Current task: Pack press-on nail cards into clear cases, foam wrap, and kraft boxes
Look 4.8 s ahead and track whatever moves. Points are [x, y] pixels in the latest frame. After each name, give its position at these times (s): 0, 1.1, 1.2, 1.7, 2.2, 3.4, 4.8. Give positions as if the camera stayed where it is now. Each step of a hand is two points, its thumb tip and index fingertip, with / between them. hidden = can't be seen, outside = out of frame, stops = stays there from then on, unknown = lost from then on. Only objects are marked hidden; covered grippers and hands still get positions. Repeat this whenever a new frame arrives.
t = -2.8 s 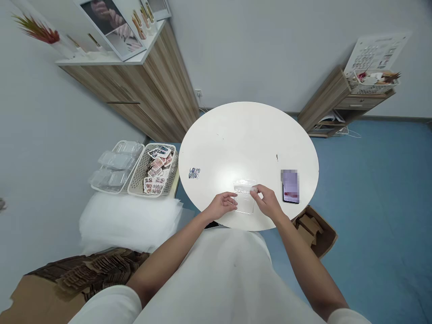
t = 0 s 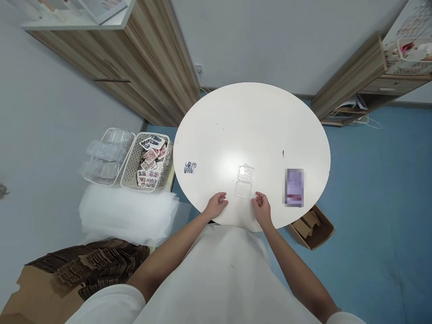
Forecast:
clear plastic hinged case: [244, 183] [244, 183] [244, 183] [244, 183] [244, 183] [244, 183] [236, 199]
blue press-on nail card: [190, 167] [191, 168] [190, 167] [197, 172] [232, 193] [244, 190] [235, 206]
left hand: [228, 202]/[227, 195] [187, 174]/[189, 162] [187, 174]/[189, 162] [195, 181]/[195, 165] [227, 202]/[231, 186] [237, 197]/[242, 183] [232, 202]/[228, 197]
right hand: [254, 199]/[256, 193] [198, 174]/[201, 163] [198, 174]/[201, 163] [202, 180]/[206, 167] [237, 204]/[241, 188] [248, 199]/[249, 185] [243, 210]/[244, 197]

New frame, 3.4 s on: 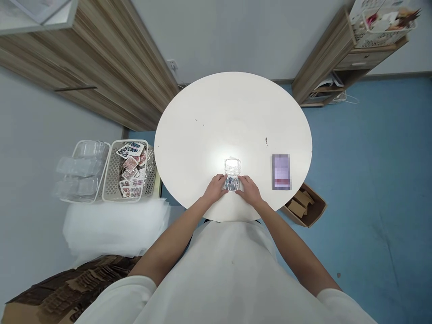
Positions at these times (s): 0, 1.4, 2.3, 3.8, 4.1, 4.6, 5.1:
clear plastic hinged case: [232, 176] [224, 193] [215, 208] [220, 206] [240, 205] [247, 202] [236, 194]
blue press-on nail card: [232, 184] [223, 200] [213, 218] [219, 207] [239, 206] [247, 203] [236, 194]
left hand: [227, 191]/[229, 177] [220, 198]/[215, 193] [206, 213]/[208, 207] [210, 201]/[213, 198] [229, 206]/[231, 196] [242, 209]/[242, 205] [230, 202]/[226, 191]
right hand: [237, 191]/[237, 177] [232, 203]/[232, 190] [224, 205]/[225, 195] [228, 211]/[230, 201] [248, 211]/[250, 198] [255, 208]/[254, 192] [244, 199]/[244, 185]

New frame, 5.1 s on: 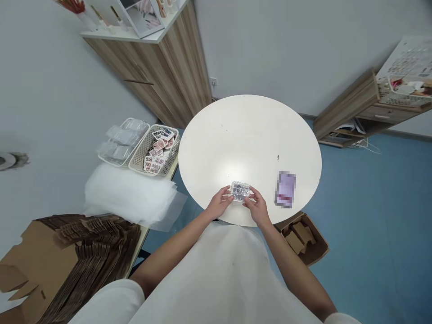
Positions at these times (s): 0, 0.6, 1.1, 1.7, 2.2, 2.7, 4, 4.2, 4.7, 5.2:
clear plastic hinged case: [240, 192] [201, 172] [187, 162] [187, 159] stops
blue press-on nail card: [240, 192] [201, 172] [187, 162] [187, 159] stops
white foam wrap sheet: hidden hidden hidden hidden hidden hidden [130, 192] [130, 192] [130, 192] [112, 192]
left hand: [233, 197]/[231, 187] [195, 177]/[195, 169] [182, 165]/[182, 162] [182, 166]/[181, 161] [183, 165]/[182, 159] [184, 169]/[177, 161] [144, 222]/[143, 217] [142, 211]/[138, 207] [137, 198]/[126, 204] [124, 191]/[127, 191]
right hand: [246, 198]/[249, 187] [204, 177]/[210, 173] [190, 167]/[194, 163] [187, 166]/[193, 161] [187, 165]/[194, 160] [191, 175]/[199, 167] [153, 214]/[156, 209] [146, 207]/[150, 200] [139, 197]/[138, 189] [123, 191]/[130, 188]

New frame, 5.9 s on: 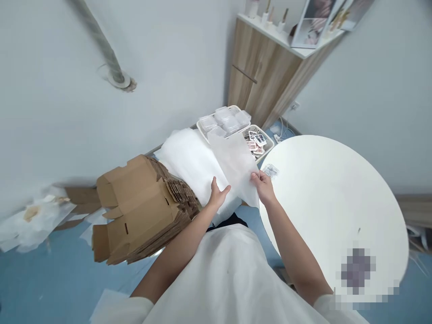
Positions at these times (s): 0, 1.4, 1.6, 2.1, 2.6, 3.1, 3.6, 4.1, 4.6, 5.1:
clear plastic hinged case: [271, 171] [271, 171] [271, 171] [271, 171] [271, 171] [271, 171] [271, 171] [275, 178] [306, 227] [300, 236]
blue press-on nail card: [271, 171] [271, 171] [271, 171] [271, 171] [271, 171] [271, 171] [271, 171] [275, 178] [306, 227] [300, 236]
white foam wrap sheet: [234, 166] [288, 216] [287, 214] [282, 219] [279, 217] stops
left hand: [229, 186]/[215, 176] [291, 214]/[288, 203] [291, 214]/[290, 202] [290, 231]/[297, 220] [290, 229]/[296, 217] [289, 228]/[294, 215] [268, 177]/[264, 167] [272, 181]/[271, 174] [296, 230]/[303, 224] [291, 240]/[297, 233]
right hand: [253, 173]/[250, 174] [331, 245]/[324, 240] [326, 244]/[321, 235] [306, 247]/[314, 237] unknown

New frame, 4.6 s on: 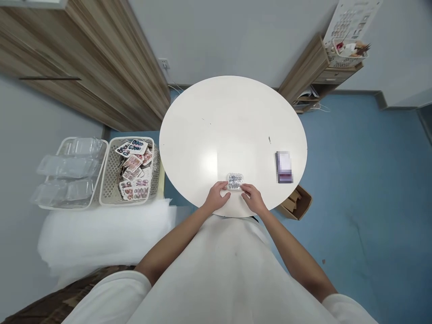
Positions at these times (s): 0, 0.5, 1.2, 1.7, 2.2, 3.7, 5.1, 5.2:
clear plastic hinged case: [235, 182] [239, 189] [237, 190] [238, 195] [240, 186] [237, 197] [236, 185] [239, 186]
blue press-on nail card: [235, 182] [239, 189] [237, 190] [238, 195] hidden hidden hidden hidden
left hand: [228, 194]/[230, 183] [234, 201]/[235, 191] [236, 207]/[237, 191] [230, 202]/[237, 196] [234, 188]/[235, 186] [236, 206]/[237, 196] [226, 190]/[223, 177] [234, 199]/[235, 185]
right hand: [243, 194]/[239, 187] [249, 197]/[243, 194] [241, 198]/[239, 190] [245, 206]/[242, 194] [250, 186]/[244, 182] [245, 203]/[240, 196] [254, 187]/[260, 179] [251, 189]/[258, 181]

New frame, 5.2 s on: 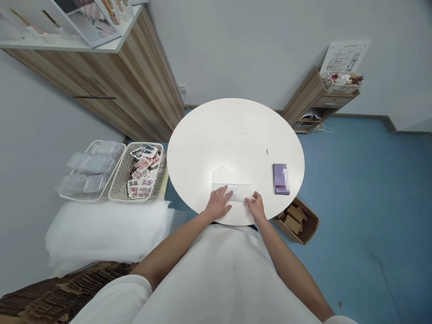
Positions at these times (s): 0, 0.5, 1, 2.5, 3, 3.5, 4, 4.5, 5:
left hand: [229, 205]/[231, 191] [233, 213]/[237, 198] [235, 213]/[238, 196] [222, 202]/[221, 202] [233, 215]/[236, 205] [228, 206]/[232, 196] [228, 210]/[230, 193] [227, 204]/[230, 199] [226, 192]/[221, 187]
right hand: [247, 198]/[255, 191] [245, 190]/[245, 192] [239, 194]/[237, 196] [230, 203]/[230, 190] [232, 195]/[230, 189] [235, 200]/[233, 187] [232, 206]/[226, 192] [234, 204]/[234, 202] [237, 189]/[239, 179]

